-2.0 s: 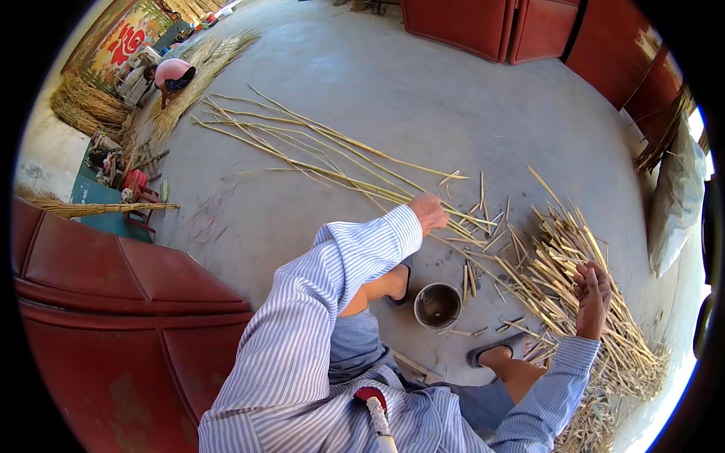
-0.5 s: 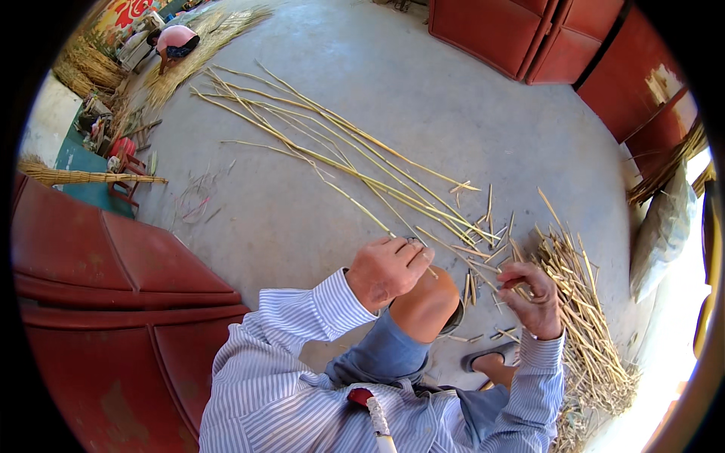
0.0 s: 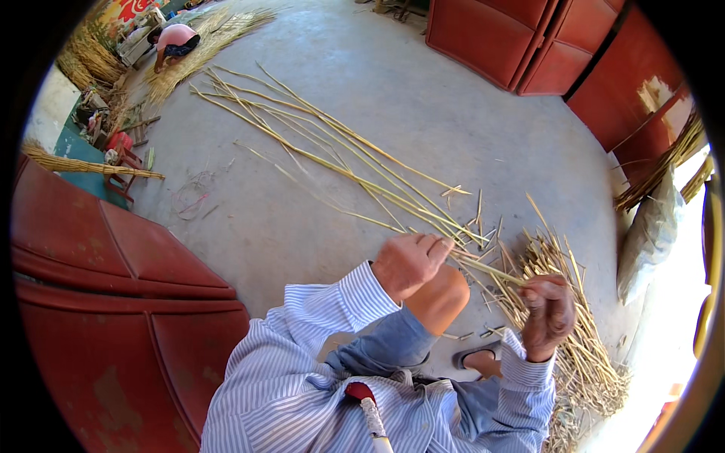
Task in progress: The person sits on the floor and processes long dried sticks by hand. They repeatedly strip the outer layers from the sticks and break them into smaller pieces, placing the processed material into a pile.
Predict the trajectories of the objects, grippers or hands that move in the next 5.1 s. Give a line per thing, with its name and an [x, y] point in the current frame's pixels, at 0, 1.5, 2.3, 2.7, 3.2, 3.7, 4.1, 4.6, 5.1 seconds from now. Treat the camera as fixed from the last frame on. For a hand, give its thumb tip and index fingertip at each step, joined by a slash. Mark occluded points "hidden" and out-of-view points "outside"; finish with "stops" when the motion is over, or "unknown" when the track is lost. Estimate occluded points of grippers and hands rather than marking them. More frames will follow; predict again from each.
thin peeled yellow-green stalk: [372, 221] [340, 170] [420, 185] stops
long dried stalk with leafy tip: hidden hidden hidden hidden hidden [524, 316] [570, 304] [584, 289] [572, 272]
left hand: [437, 255]/[448, 238] [307, 138]/[311, 132] [474, 251]/[470, 245] [416, 316]/[423, 308] [403, 319]/[409, 317] [492, 293]/[501, 286] [557, 289]/[563, 285] [555, 261]/[563, 252] [559, 233]/[552, 228]
right hand: [528, 287]/[533, 286] [455, 232]/[456, 228] [481, 321]/[479, 323] [491, 328]/[488, 327] [484, 326]/[486, 328] [523, 310]/[521, 313] [564, 287]/[559, 283] [610, 313]/[605, 311] [613, 298]/[606, 299]

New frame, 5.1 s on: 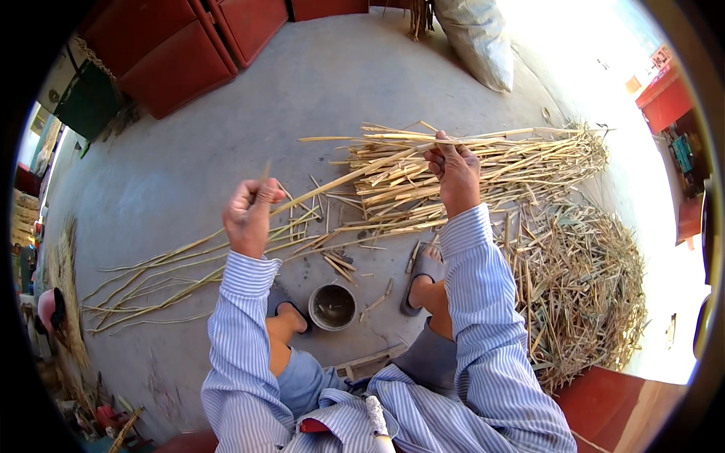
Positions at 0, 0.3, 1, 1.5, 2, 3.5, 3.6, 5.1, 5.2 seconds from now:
long dried stalk with leafy tip: [362, 172] [364, 162] [359, 173] [344, 159] [376, 166] [326, 174] [323, 176] [307, 177] [307, 177]
strip of dry stalk sheath: hidden hidden [395, 167] [503, 156] hidden hidden hidden hidden hidden
left hand: [279, 184]/[275, 185] [327, 185]/[312, 173] [325, 186]/[316, 197] [329, 175]/[316, 178] [295, 172]/[289, 181] [307, 186]/[300, 184] [305, 187]/[298, 186] [264, 199]/[258, 202] [264, 199]/[258, 202]
right hand: [442, 133]/[439, 140] [397, 142]/[393, 146] [367, 163]/[359, 162] [492, 147]/[480, 146] [458, 134]/[452, 132] [507, 142]/[502, 148] [513, 150]/[506, 154] [408, 134]/[400, 130] [410, 133]/[402, 130]

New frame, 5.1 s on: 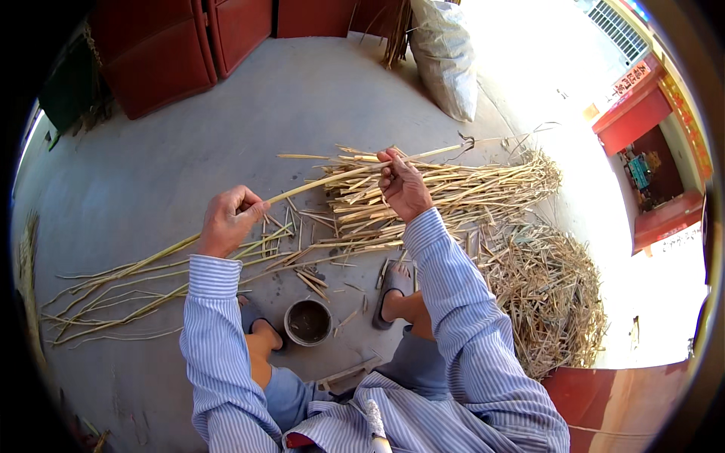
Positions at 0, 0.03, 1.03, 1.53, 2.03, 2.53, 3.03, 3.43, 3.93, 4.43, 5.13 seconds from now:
long dried stalk with leafy tip: [306, 188] [306, 188] [315, 189] [339, 192] [317, 193] [326, 195] [300, 204] [312, 209] [314, 207] [295, 213] [290, 217]
left hand: [264, 205]/[256, 209] [264, 205]/[256, 208] [301, 199]/[292, 195] [335, 196]/[323, 199] [312, 203]/[300, 198] [326, 199]/[317, 198] [283, 220]/[276, 216] [317, 208]/[310, 207] [323, 207]/[317, 203] [300, 217]/[291, 214] [317, 209]/[307, 207]
right hand: [398, 156]/[390, 151] [400, 155]/[392, 152] [419, 155]/[411, 160] [374, 167]/[365, 172] [400, 163]/[391, 169] [367, 178]/[360, 180] [419, 158]/[414, 163] [428, 159]/[420, 161] [392, 166]/[389, 174] [411, 164]/[404, 165] [407, 165]/[399, 172]

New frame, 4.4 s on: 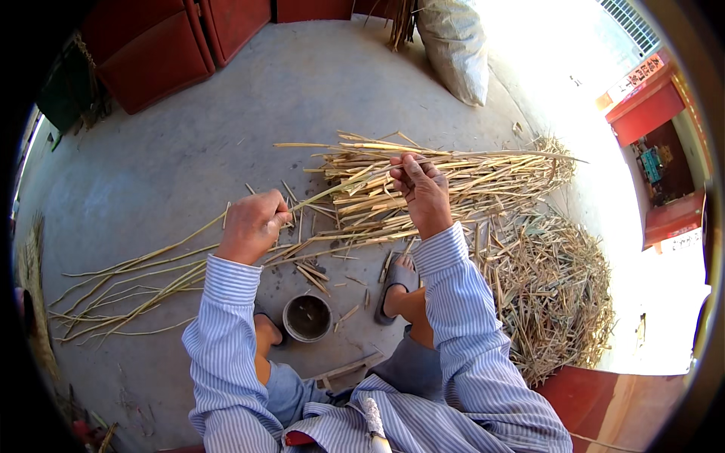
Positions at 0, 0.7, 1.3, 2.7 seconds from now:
left hand: [289, 217]/[279, 214] [306, 208]/[296, 206] [298, 208]/[288, 208] [317, 197]/[303, 194]
right hand: [412, 156]/[406, 156] [408, 156]/[399, 165] [391, 167]/[383, 165] [367, 169]/[360, 173]

